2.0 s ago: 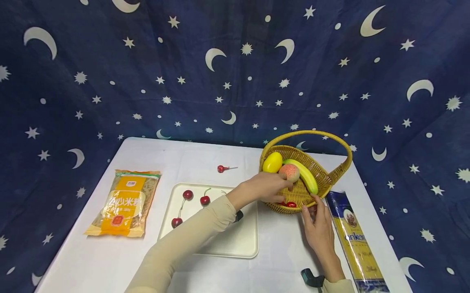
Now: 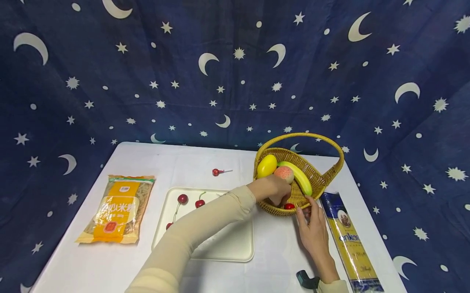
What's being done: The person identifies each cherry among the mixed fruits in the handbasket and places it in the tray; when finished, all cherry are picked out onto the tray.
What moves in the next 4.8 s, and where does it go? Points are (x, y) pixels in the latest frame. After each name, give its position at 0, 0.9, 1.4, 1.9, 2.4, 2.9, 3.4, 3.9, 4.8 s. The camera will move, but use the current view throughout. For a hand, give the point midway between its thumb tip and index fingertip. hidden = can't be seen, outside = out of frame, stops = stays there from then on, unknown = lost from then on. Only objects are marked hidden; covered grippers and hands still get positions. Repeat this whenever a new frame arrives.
dark red cherry: hidden (286, 179) (277, 178) (263, 180) (231, 175) (199, 185) (193, 199) (196, 216) (200, 223)
left hand: (280, 205) (292, 183) (283, 182) (268, 182) (235, 179) (204, 188) (198, 201) (200, 217) (203, 222)

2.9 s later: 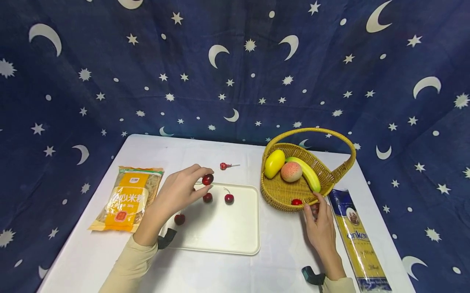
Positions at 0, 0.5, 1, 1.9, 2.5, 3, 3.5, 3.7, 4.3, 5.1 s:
dark red cherry: (208, 179) (202, 192) (204, 209) (207, 216) hidden hidden hidden hidden (205, 217) (205, 217)
left hand: (212, 182) (206, 195) (208, 211) (210, 216) (222, 209) (242, 200) (264, 197) (274, 196) (297, 200) (303, 202)

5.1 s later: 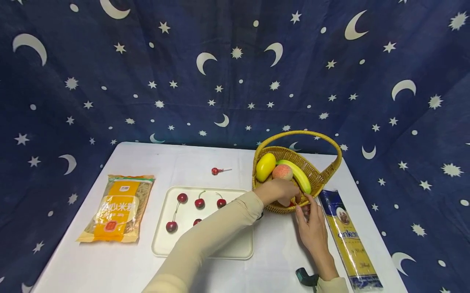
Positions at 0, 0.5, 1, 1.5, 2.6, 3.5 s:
bright red cherry: hidden hidden hidden (290, 188) (254, 197) (216, 209)
left hand: (294, 203) (289, 206) (288, 202) (293, 191) (258, 200) (221, 211)

